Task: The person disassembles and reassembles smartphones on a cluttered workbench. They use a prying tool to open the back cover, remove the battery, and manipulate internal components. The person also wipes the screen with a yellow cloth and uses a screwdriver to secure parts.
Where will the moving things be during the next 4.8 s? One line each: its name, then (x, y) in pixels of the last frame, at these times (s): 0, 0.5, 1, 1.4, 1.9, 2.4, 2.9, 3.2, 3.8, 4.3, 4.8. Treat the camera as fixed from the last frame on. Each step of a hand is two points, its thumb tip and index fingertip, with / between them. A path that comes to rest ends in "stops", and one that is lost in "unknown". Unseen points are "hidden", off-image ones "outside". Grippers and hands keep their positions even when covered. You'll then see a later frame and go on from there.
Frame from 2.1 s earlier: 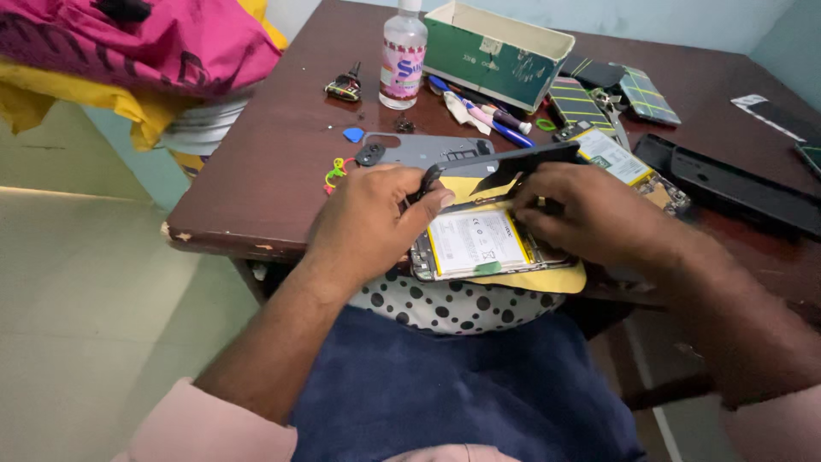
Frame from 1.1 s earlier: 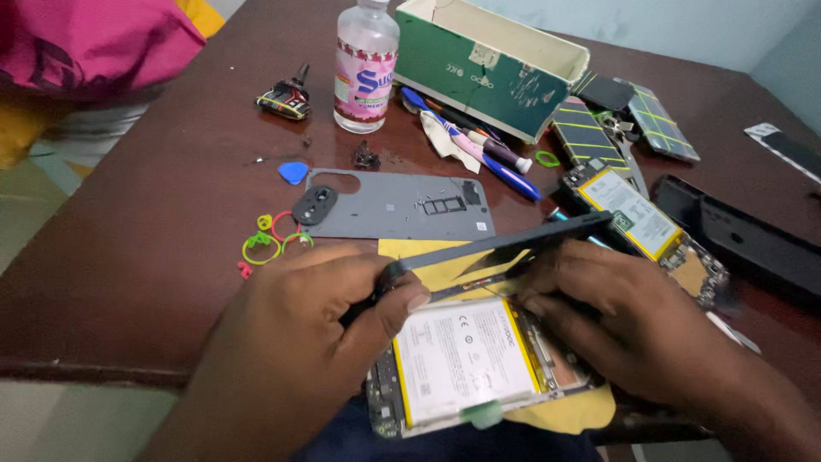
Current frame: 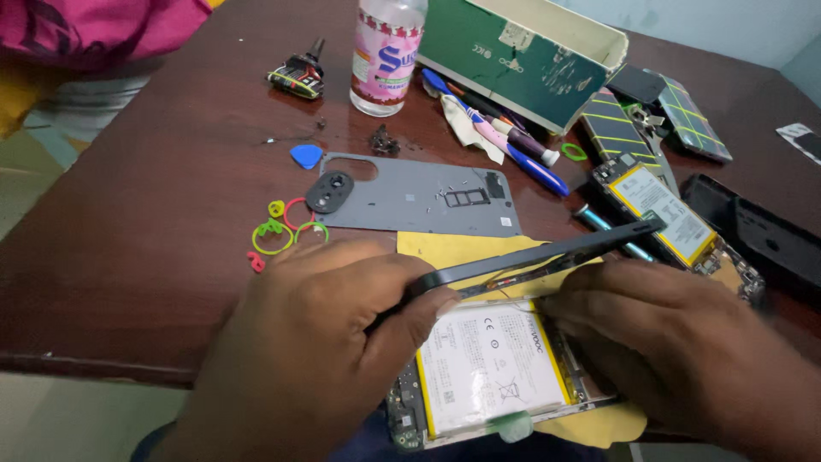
black phone mid-frame: (529, 262) (532, 267) (532, 267) (391, 206) (240, 95) (60, 136) (103, 145) (120, 140) (186, 157) (182, 171) (189, 176)
opened phone with exposed battery and silver board: (505, 367) (505, 367) (505, 367) (507, 362) (515, 304) (223, 266) (165, 268) (150, 315) stops
yellow cleaning cloth: (516, 336) (516, 336) (516, 336) (516, 336) (516, 336) (381, 386) (313, 397) (330, 365) (354, 355) (405, 344) (473, 256)
left hand: (446, 302)/(421, 296) (445, 308)/(419, 297) (436, 292)/(398, 305) (303, 184)/(332, 198) (52, 185)/(122, 159) outside outside outside outside/(62, 212) outside/(68, 208) outside/(78, 207)
right hand: (579, 352)/(555, 313) (574, 368)/(560, 327) (575, 352)/(553, 304) (547, 440)/(524, 290) (535, 366)/(530, 251) (266, 338)/(314, 190) (183, 331)/(259, 170) (373, 356)/(437, 326) (418, 330)/(442, 342) (480, 330)/(505, 317) (540, 179)/(553, 186)

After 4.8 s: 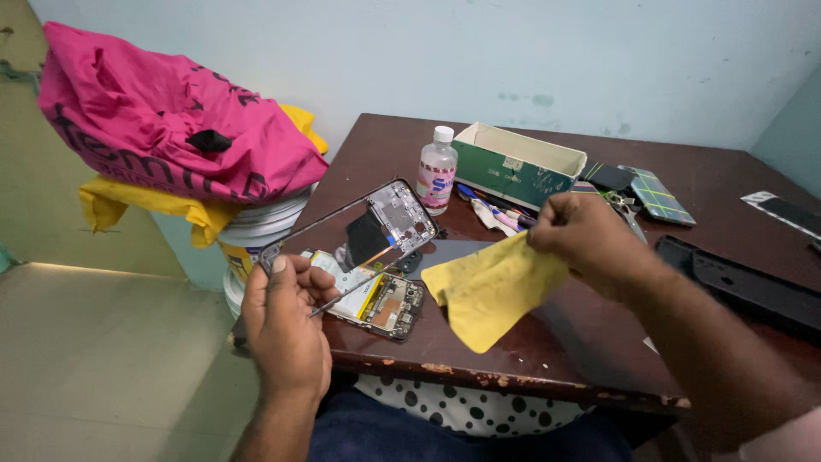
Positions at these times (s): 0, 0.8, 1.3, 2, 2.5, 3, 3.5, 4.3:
black phone mid-frame: (349, 246) (349, 247) (353, 248) (356, 251) (417, 249) (501, 274) (523, 284) (502, 276)
opened phone with green-stickered battery and dark board: (641, 269) (641, 269) (641, 269) (641, 269) (641, 269) (641, 269) (641, 269) (625, 260)
yellow cleaning cloth: (494, 285) (586, 306) (558, 367) (535, 337) (522, 330) (530, 347) stops
left hand: (277, 261)/(304, 263) (278, 262)/(306, 264) (283, 264)/(308, 265) (290, 264)/(315, 266) (334, 269)/(367, 276) (442, 250)/(453, 269) (459, 249)/(477, 274) (441, 250)/(460, 256)
right hand: (529, 237)/(537, 240) (610, 232)/(578, 231) (539, 317)/(504, 286) (489, 365)/(481, 303) (554, 361)/(566, 293) (559, 364)/(570, 296) (591, 294)/(596, 254) (602, 275)/(631, 234)

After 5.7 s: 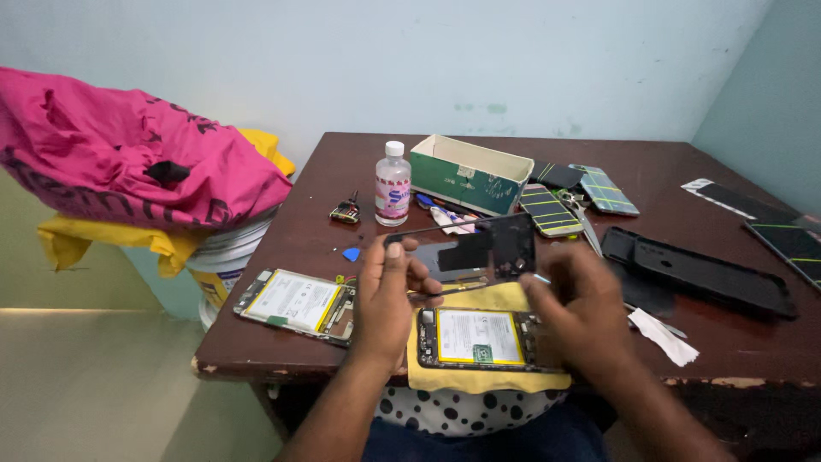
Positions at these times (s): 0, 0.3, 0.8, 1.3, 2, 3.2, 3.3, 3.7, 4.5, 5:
black phone mid-frame: (459, 257) (481, 272) (480, 271) (492, 267) (490, 253) (487, 268) (487, 269) (481, 272) stops
left hand: (396, 247)/(416, 247) (438, 262)/(440, 253) (471, 306)/(492, 288) (457, 288)/(467, 262) (278, 192)/(281, 185) (482, 307)/(481, 283) (481, 308)/(478, 295) (480, 311)/(476, 300) (476, 313)/(477, 308) (476, 311)/(478, 295)
right hand: (524, 285)/(543, 275) (532, 272)/(522, 261) (527, 279)/(517, 267) (538, 271)/(526, 254) (540, 265)/(529, 252) (533, 273)/(520, 261) (532, 273)/(520, 260) (529, 276)/(518, 267) (529, 281)/(547, 243) (533, 300)/(528, 284)

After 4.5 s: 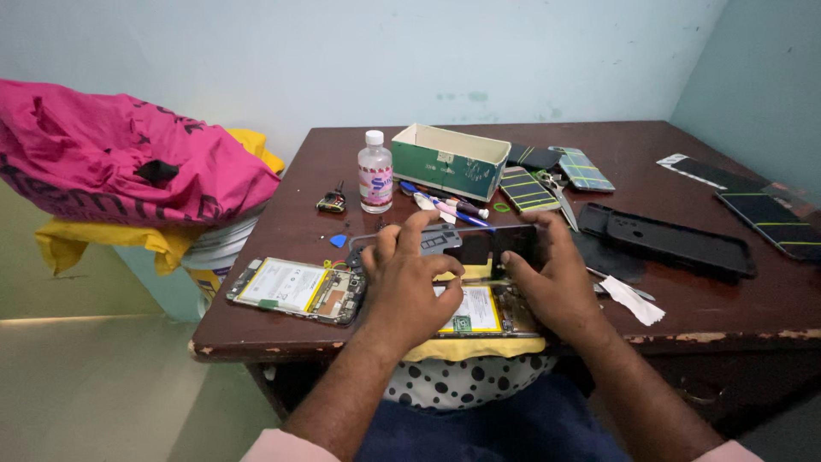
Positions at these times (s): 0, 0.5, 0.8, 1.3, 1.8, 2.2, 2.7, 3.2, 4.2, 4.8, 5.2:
left hand: (456, 289)/(457, 284) (456, 286)/(457, 272) (455, 288)/(459, 272) (456, 287)/(458, 269) (441, 278)/(458, 265) (438, 276)/(454, 266) (422, 259)/(433, 233) (423, 257)/(438, 232) (416, 255)/(435, 233) stops
right hand: (505, 256)/(521, 220) (510, 275)/(505, 260) (498, 286)/(494, 272) (498, 281)/(499, 272) (501, 280)/(499, 270) (502, 282)/(502, 279) (503, 291)/(507, 285) stops

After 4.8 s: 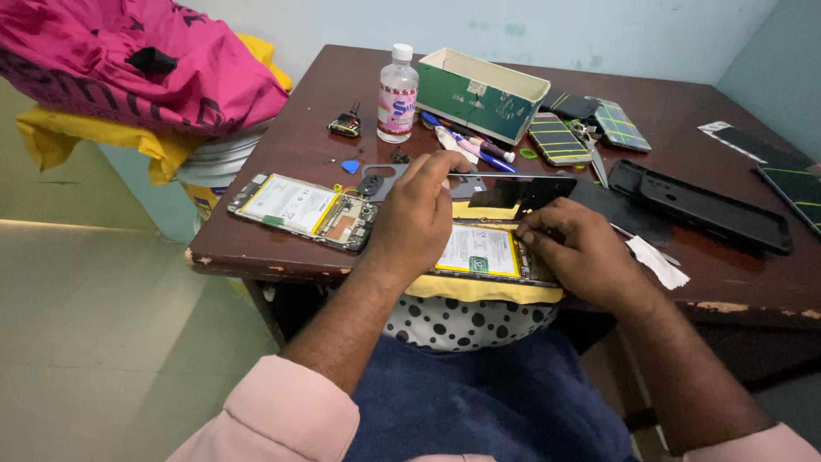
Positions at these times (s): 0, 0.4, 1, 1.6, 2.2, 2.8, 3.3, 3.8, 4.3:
black phone mid-frame: (504, 196) (506, 196) (504, 196) (505, 200) (511, 223) (491, 230) stops
left hand: (441, 187)/(464, 163) (440, 186)/(464, 162) (440, 185)/(462, 162) (447, 188)/(463, 170) (456, 241)/(478, 205) (459, 170)/(464, 115) (489, 164)/(489, 109) (488, 180)/(480, 127) (474, 151)/(451, 92)
right hand: (527, 239)/(520, 232) (523, 237)/(525, 234) (524, 235)/(524, 231) (536, 237)/(540, 217) (719, 187)/(791, 79) (638, 176)/(730, 53) (623, 206)/(709, 88) (629, 225)/(712, 108) (568, 246)/(585, 165)

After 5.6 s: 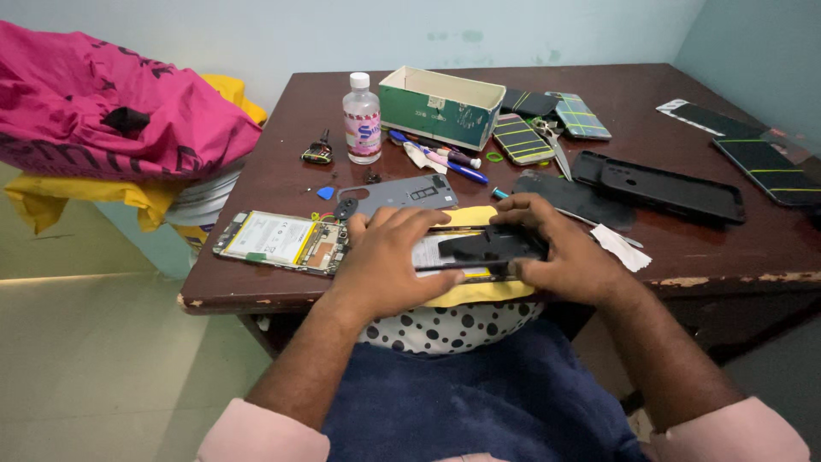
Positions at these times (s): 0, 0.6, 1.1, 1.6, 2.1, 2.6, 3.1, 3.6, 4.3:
black phone mid-frame: (464, 246) (469, 211) (466, 211) (465, 205) (444, 208) stops
left hand: (459, 283)/(441, 218) (413, 218)/(411, 187) (479, 252)/(474, 216) (473, 251)/(473, 233) (474, 249)/(469, 238) (470, 247)/(466, 237) (468, 247)/(463, 248) stops
right hand: (519, 270)/(502, 205) (533, 208)/(520, 207) (530, 212)/(516, 209) (520, 217)/(549, 176) (499, 249)/(502, 238) (493, 246)/(490, 235) stops

